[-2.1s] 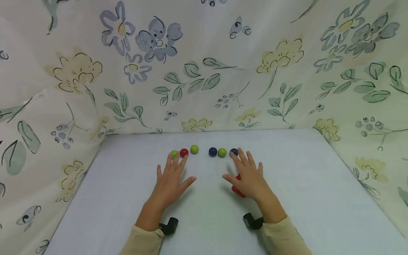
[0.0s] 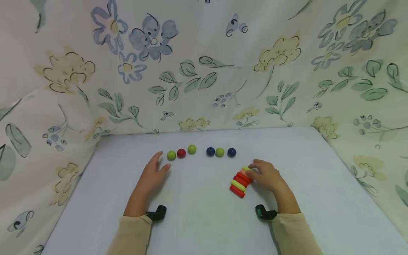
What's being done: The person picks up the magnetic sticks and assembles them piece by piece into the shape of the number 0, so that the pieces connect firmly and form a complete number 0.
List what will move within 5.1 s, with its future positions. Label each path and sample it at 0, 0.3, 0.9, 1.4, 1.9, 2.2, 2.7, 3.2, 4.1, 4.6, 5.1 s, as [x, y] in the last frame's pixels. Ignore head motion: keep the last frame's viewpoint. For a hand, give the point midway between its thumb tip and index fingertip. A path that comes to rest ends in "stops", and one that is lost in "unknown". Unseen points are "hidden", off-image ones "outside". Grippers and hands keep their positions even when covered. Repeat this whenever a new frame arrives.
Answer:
green magnetic ball: [171, 155] [171, 155] [170, 166] [185, 174] [191, 175] [196, 180] [198, 181] [197, 179] [193, 178] [183, 173] [183, 174]
yellow-green magnetic stick: [247, 169] [247, 169] [248, 169] [249, 168] [224, 169] [213, 177] [210, 179] [210, 180] [205, 178] [195, 172] [195, 174]
left hand: [165, 158] [171, 153] [171, 166] [186, 175] [193, 177] [198, 179] [199, 181] [199, 181] [194, 178] [184, 174] [185, 176]
right hand: [248, 170] [249, 171] [250, 170] [251, 169] [226, 171] [214, 179] [211, 180] [210, 181] [212, 178] [232, 166] [236, 160]

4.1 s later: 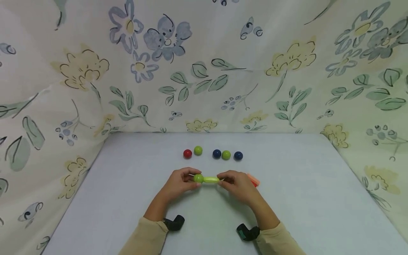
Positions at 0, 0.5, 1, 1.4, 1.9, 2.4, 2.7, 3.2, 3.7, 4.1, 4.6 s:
green magnetic ball: [198, 179] [189, 174] [189, 175] [187, 176] [186, 177] stops
yellow-green magnetic stick: [211, 180] [201, 174] [201, 176] [199, 178] stops
dark blue magnetic ball: [238, 156] [238, 156] [238, 156] [238, 156] [240, 159] [240, 164] [234, 166] [216, 173] [211, 177] stops
left hand: [199, 179] [190, 175] [190, 177] [189, 177] [189, 178] [189, 178] [195, 179] stops
right hand: [218, 181] [238, 170] [243, 164] [237, 156] [238, 159] [239, 165] [233, 167] [214, 175] [210, 180] stops

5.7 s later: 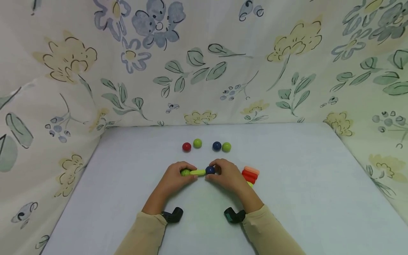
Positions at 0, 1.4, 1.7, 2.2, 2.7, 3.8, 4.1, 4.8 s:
green magnetic ball: [186, 173] [188, 171] [188, 172] [190, 174] [196, 186] [183, 184] stops
yellow-green magnetic stick: [198, 172] [200, 169] [201, 170] [202, 171] [202, 173] [186, 171] stops
dark blue magnetic ball: [210, 171] [212, 167] [212, 168] [212, 164] [207, 164] [187, 161] stops
left hand: [196, 174] [193, 171] [194, 174] [195, 176] [199, 181] [184, 185] stops
right hand: [207, 173] [209, 169] [209, 169] [211, 166] [208, 166] [207, 167] [207, 169] [249, 168]

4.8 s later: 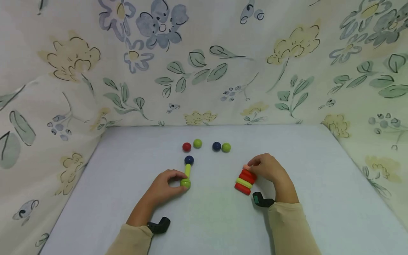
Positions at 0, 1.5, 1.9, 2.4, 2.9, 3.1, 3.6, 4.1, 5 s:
peach magnetic stick: [250, 169] [200, 184] [199, 185] [199, 185] [199, 185] [199, 185] [197, 185] [193, 186] [193, 187]
right hand: [248, 168] [196, 186] [196, 187] [197, 188] [196, 187] [197, 188] [194, 188] [194, 188] [222, 155]

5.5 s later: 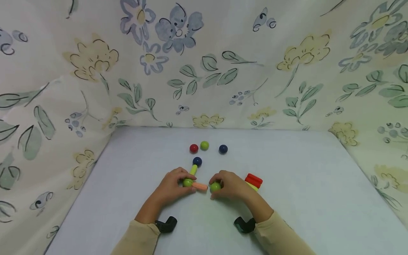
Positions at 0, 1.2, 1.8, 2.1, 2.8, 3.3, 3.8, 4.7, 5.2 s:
green magnetic ball: [188, 183] [188, 182] [188, 178] [191, 181] [199, 172] [200, 173] [199, 168] stops
yellow-green magnetic stick: [193, 171] [195, 170] [198, 172] [204, 179] [211, 173] [212, 173] [210, 169] stops
dark blue magnetic ball: [197, 161] [200, 162] [206, 165] [216, 178] [223, 174] [224, 174] [223, 171] stops
peach magnetic stick: [200, 186] [200, 187] [196, 189] [192, 193] [197, 183] [199, 184] [199, 179] stops
green magnetic ball: [215, 188] [212, 193] [205, 200] [193, 208] [195, 197] [199, 198] [199, 192] stops
left hand: [196, 186] [195, 184] [192, 178] [193, 180] [194, 180] [200, 193] stops
right hand: [210, 191] [208, 194] [209, 189] [214, 176] [219, 175] [220, 174] [219, 174] [240, 169] [254, 177]

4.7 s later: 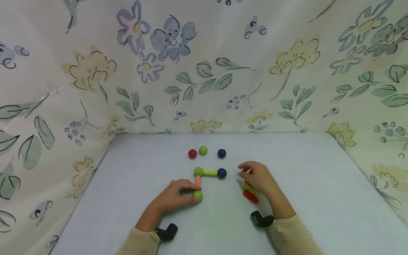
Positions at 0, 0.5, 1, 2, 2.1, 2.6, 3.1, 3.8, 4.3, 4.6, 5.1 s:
red magnetic stick: [254, 180] [254, 179] [247, 173] [211, 196] stops
right hand: [239, 172] [253, 180] [242, 177] [206, 199] [206, 199] [204, 196] [203, 196] [208, 185] [225, 152] [220, 153] [219, 154]

